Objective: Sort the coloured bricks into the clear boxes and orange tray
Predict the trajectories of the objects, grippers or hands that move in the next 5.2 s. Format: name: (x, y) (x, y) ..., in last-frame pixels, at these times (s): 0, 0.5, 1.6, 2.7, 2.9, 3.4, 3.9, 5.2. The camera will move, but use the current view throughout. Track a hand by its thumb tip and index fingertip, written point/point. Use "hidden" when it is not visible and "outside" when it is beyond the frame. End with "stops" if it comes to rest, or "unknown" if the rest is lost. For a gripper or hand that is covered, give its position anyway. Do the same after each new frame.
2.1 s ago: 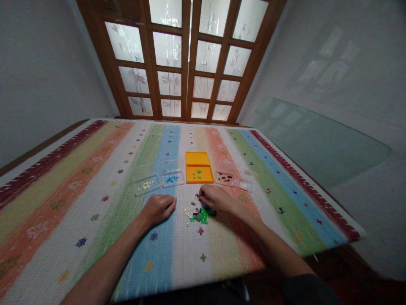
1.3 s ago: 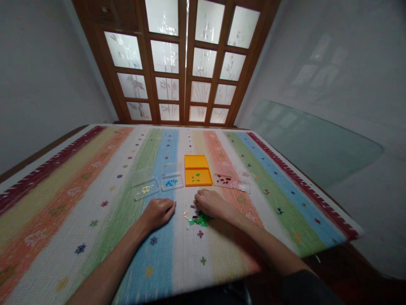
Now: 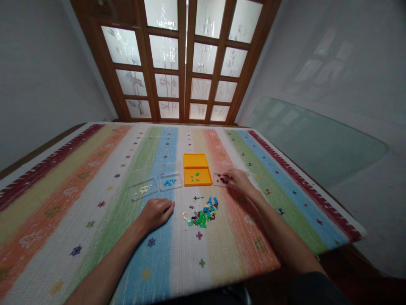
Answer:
right hand: (225, 178)/(222, 181) (223, 178)/(220, 179) (195, 207)/(195, 207) (195, 198)/(194, 197) (217, 186)/(214, 186) (244, 183)/(242, 186) (248, 183)/(242, 183) (182, 210)/(183, 211)

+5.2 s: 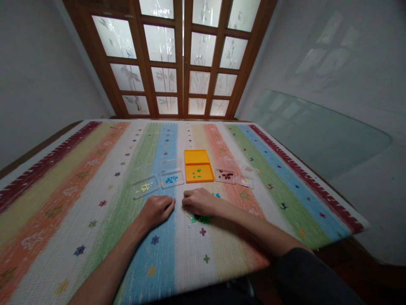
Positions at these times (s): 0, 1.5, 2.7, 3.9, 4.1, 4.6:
right hand: (185, 207)/(186, 208) (190, 199)/(189, 197) (249, 179)/(245, 179) (220, 196)/(214, 195) stops

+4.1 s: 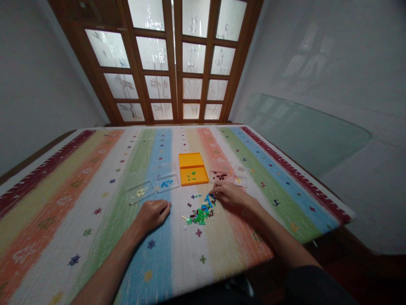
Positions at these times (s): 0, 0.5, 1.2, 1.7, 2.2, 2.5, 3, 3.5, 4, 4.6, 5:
dark brown brick: (190, 205) (190, 205) (190, 205) (190, 205) hidden hidden hidden hidden (215, 172) (218, 172) hidden
left hand: (170, 205)/(163, 216) (170, 205)/(163, 216) (182, 207)/(183, 208) (175, 205)/(174, 209) (175, 206)/(174, 210) (176, 207)/(174, 212) (175, 207)/(172, 212) (175, 208)/(173, 212) (175, 208)/(172, 212) (175, 207)/(173, 213) (176, 211)/(176, 213)
right hand: (214, 196)/(208, 196) (214, 195)/(208, 195) (213, 192)/(208, 191) (191, 215)/(191, 214) (191, 213)/(193, 214) (190, 213)/(192, 212) (189, 204)/(189, 204) (189, 208)/(187, 207) (219, 175)/(216, 173) (221, 173)/(216, 173) (223, 186)/(220, 191)

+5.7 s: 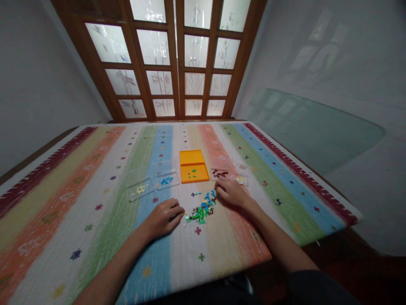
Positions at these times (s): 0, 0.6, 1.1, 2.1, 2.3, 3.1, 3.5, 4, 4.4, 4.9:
long pale yellow brick: (187, 217) (218, 192) (239, 176) hidden hidden hidden hidden hidden hidden hidden
left hand: (182, 213)/(185, 215) (174, 202)/(173, 208) (178, 207)/(175, 212) (176, 206)/(177, 207) (177, 206)/(179, 206) (207, 196)/(210, 192) (205, 194)/(209, 195) (201, 195)/(207, 196) stops
right hand: (218, 188)/(215, 191) (184, 209)/(186, 209) (238, 176)/(238, 178) (218, 185)/(213, 186) (219, 189)/(215, 191) stops

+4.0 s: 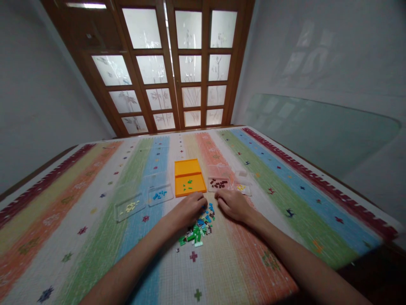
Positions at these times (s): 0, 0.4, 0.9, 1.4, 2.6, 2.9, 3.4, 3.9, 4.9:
left hand: (198, 209)/(205, 210) (199, 209)/(202, 215) (201, 208)/(203, 213) (201, 206)/(204, 212) (160, 191)/(160, 190) (157, 191)/(157, 190) (156, 191)/(158, 190) (155, 193)/(159, 190) (187, 210)/(192, 208)

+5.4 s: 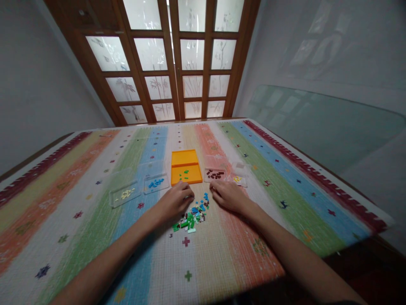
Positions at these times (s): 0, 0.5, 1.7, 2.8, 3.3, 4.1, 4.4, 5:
small blue brick: hidden (197, 203) (160, 178) hidden hidden hidden hidden hidden
small pale brick: hidden hidden hidden hidden hidden hidden (197, 202) (144, 183)
left hand: (194, 197)/(195, 203) (194, 202)/(198, 206) (159, 179)/(159, 182) (195, 196)/(196, 201) (190, 207)/(192, 212) (194, 207)/(195, 212) (190, 205)/(194, 210) (143, 184)/(143, 187)

